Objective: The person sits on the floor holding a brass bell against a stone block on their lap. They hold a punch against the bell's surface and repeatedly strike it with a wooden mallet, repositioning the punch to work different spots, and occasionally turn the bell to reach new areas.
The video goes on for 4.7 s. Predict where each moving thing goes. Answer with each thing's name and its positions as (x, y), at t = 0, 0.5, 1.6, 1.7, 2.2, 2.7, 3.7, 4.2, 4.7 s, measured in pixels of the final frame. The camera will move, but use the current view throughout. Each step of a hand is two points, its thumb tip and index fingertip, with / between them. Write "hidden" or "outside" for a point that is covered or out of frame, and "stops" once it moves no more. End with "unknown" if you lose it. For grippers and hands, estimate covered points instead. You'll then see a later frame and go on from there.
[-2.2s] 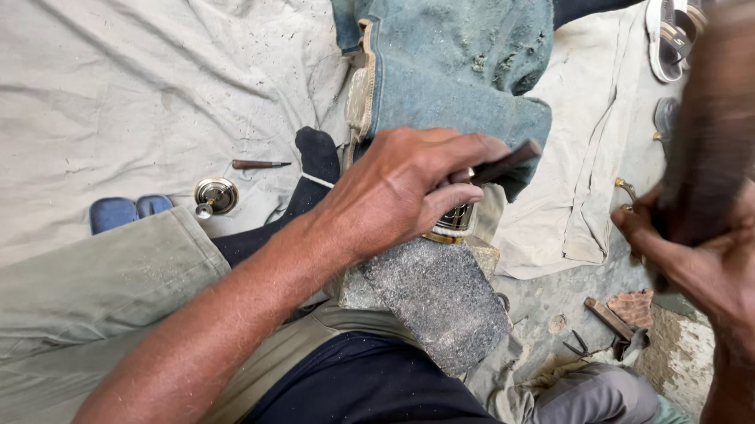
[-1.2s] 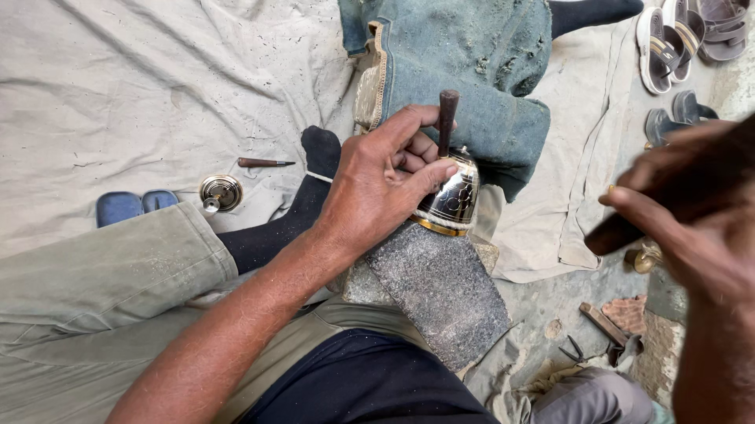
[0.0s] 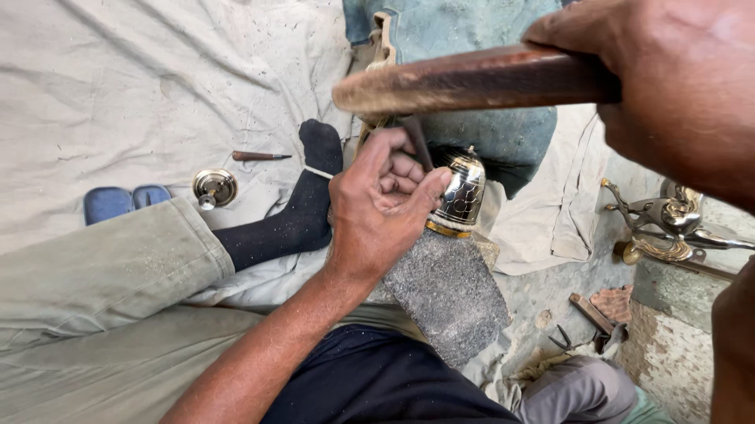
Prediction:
wooden mallet stick: (490, 80) (479, 33) (680, 183) (640, 207) (673, 279) (629, 251) (614, 144) (604, 155) (608, 220)
dark metal punch: (418, 144) (423, 157) (531, 192) (537, 200) (544, 207) (562, 222) (493, 173) (536, 183) (559, 210)
left hand: (441, 173)/(425, 146) (453, 179)/(426, 173) (505, 218)/(529, 177) (510, 224)/(540, 186) (518, 232)/(552, 199) (531, 232)/(581, 208) (505, 205)/(498, 167) (528, 217)/(534, 169) (533, 230)/(562, 198)
right hand: (564, 83)/(518, 35) (577, 74)/(580, 37) (620, 240)/(636, 223) (610, 246)/(634, 242) (585, 265)/(611, 262) (559, 285)/(574, 275) (661, 187)/(658, 168) (652, 184)/(637, 163) (593, 249)/(606, 234)

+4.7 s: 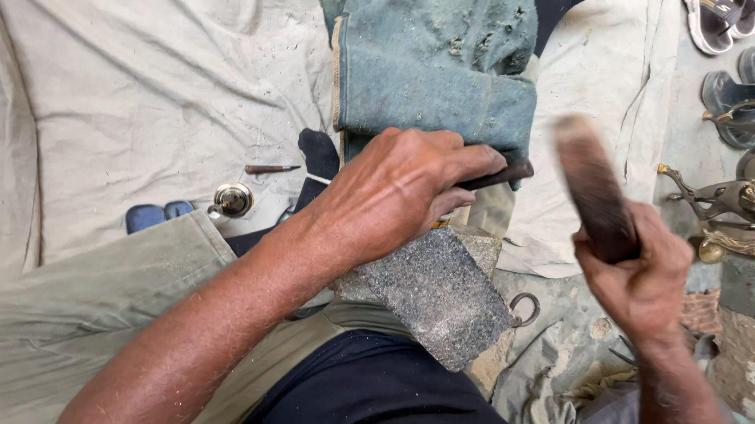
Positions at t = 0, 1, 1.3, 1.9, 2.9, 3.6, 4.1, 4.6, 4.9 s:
wooden mallet stick: (596, 194) (602, 185) (687, 171) (541, 119) (634, 237) (601, 212) (568, 175) (550, 127) (519, 86)
dark metal punch: (493, 177) (508, 179) (458, 147) (462, 162) (538, 188) (546, 186) (518, 165) (440, 173) (448, 176)
left hand: (469, 202)/(494, 162) (483, 201)/(515, 162) (463, 180)/(461, 150) (473, 188)/(459, 153) (514, 212)/(547, 173) (516, 171)/(550, 169) (504, 192)/(522, 152) (470, 186)/(446, 163) (474, 187)/(451, 164)
right hand: (583, 230)/(594, 210) (572, 232)/(585, 216) (608, 206)/(637, 178) (631, 146)/(624, 106) (553, 248)/(568, 244) (537, 238)/(552, 220) (582, 218)/(585, 194) (634, 168)/(639, 129) (636, 150)/(652, 99)

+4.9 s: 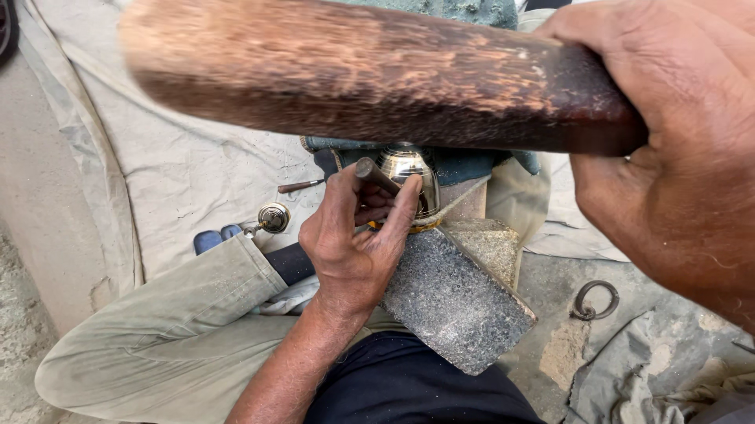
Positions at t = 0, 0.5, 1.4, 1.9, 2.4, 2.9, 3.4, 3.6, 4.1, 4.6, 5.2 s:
wooden mallet stick: (389, 78) (541, 60) (605, 155) (613, 163) (584, 124) (566, 78) (588, 140) (602, 174) (587, 105) (730, 142) (607, 184)
dark metal punch: (380, 179) (422, 158) (498, 148) (510, 160) (475, 142) (434, 149) (394, 182) (393, 183) (417, 167) (455, 150) (497, 155)
left hand: (413, 186)/(378, 167) (440, 181)/(420, 148) (477, 178)/(492, 132) (483, 188)/(507, 145) (466, 175)/(469, 132) (448, 173)/(428, 145) (429, 180)/(398, 185) (429, 182)/(400, 181) (442, 176)/(418, 158) (459, 185)/(456, 131) (471, 187)/(498, 140)
right hand: (558, 119)/(540, 57) (608, 115)/(586, 74) (557, 221)/(570, 196) (561, 223)/(570, 202) (602, 173)/(603, 152) (620, 138)/(609, 89) (640, 160)/(639, 111) (650, 158)/(635, 109) (651, 143)/(647, 102) (617, 176)/(648, 135) (556, 251)/(573, 227)

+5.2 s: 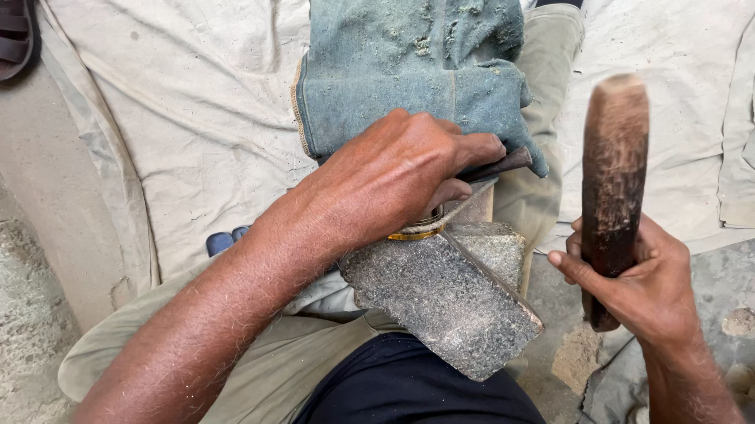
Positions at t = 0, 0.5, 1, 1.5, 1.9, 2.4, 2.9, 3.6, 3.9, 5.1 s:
wooden mallet stick: (613, 194) (677, 204) (649, 210) (626, 264) (492, 382) (492, 382) (492, 382) (522, 248) (618, 227) (659, 201)
dark metal punch: (495, 166) (475, 144) (496, 174) (481, 190) (334, 241) (335, 271) (329, 268) (453, 167) (494, 198) (471, 181)
engraved brass bell: (419, 221) (419, 221) (419, 221) (419, 221) (419, 221) (386, 212) (386, 207) (409, 212) stops
left hand: (468, 199)/(496, 151) (463, 189)/(471, 139) (475, 206)/(499, 162) (450, 218)/(489, 186) (376, 263)/(351, 236) (379, 261)/(378, 241) (364, 253)/(375, 239) (445, 217)/(446, 182) (468, 223)/(503, 177) (442, 209)/(474, 167)
right hand: (564, 260)/(582, 235) (601, 243)/(616, 229) (572, 263)/(582, 254) (548, 277)/(566, 267) (532, 261)/(526, 251) (415, 230)/(440, 180) (405, 225)/(427, 188) (507, 301)/(541, 244) (546, 279)/(572, 243) (564, 236)/(573, 227)

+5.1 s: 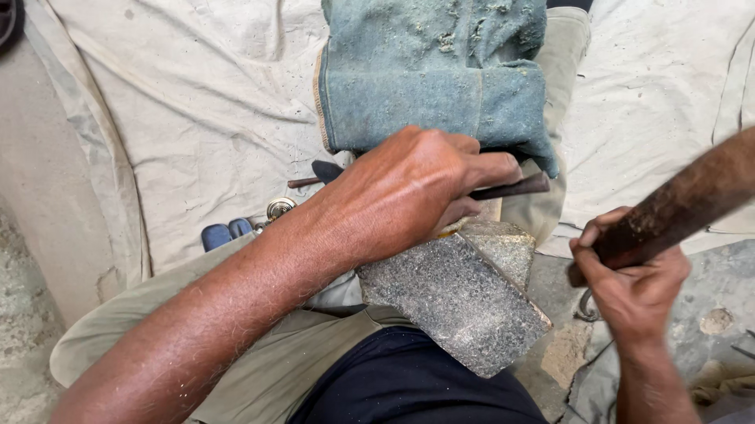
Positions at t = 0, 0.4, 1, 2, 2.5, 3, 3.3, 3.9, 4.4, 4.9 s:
wooden mallet stick: (672, 210) (704, 179) (533, 85) (579, 241) (598, 264) (628, 225) (597, 217) (644, 248) (655, 216) (692, 175)
dark metal punch: (510, 188) (431, 170) (453, 166) (529, 232) (509, 254) (504, 184) (529, 191) (541, 209) (515, 164) (477, 140)
left hand: (479, 215)/(514, 175) (452, 199)/(442, 153) (464, 200)/(449, 160) (496, 211)/(515, 216) (484, 233)/(474, 241) (477, 220)/(498, 172) (497, 202)/(540, 174) (530, 177)/(521, 199) (487, 194)/(519, 149) (469, 180)/(479, 129)
right hand: (579, 241)/(589, 233) (618, 218)/(638, 194) (643, 138)/(632, 97) (551, 248)/(568, 249) (559, 250)/(578, 248) (549, 251)/(562, 245) (542, 243)/(558, 233) (547, 230)/(572, 222) (596, 202)/(623, 188) (620, 194)/(651, 168)

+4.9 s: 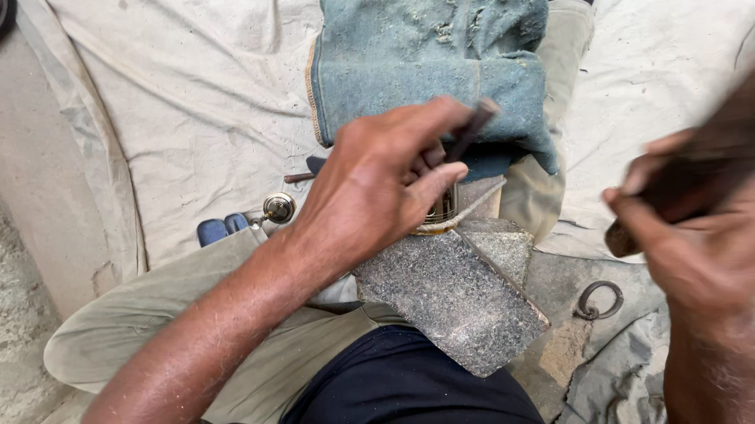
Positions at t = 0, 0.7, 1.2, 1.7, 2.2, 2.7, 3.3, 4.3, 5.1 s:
wooden mallet stick: (696, 171) (614, 39) (602, 69) (589, 173) (649, 202) (594, 211) (686, 143) (628, 16) (633, 126)
dark metal punch: (468, 133) (429, 150) (481, 133) (528, 175) (526, 163) (529, 179) (499, 124) (424, 124) (515, 137)
left hand: (461, 175)/(470, 122) (453, 172)/(427, 142) (474, 177)/(474, 125) (486, 190)/(512, 159) (489, 178)/(530, 146) (498, 164)/(539, 164) (478, 169)/(497, 113) (451, 149)/(422, 129) (487, 176)/(500, 132)
right hand: (620, 191)/(652, 164) (612, 95)/(625, 2) (616, 128)/(608, 109) (576, 206)/(587, 199) (559, 231)/(576, 226) (553, 222)/(572, 217) (606, 172)/(629, 145) (607, 65)/(597, 17) (617, 193)/(629, 170)

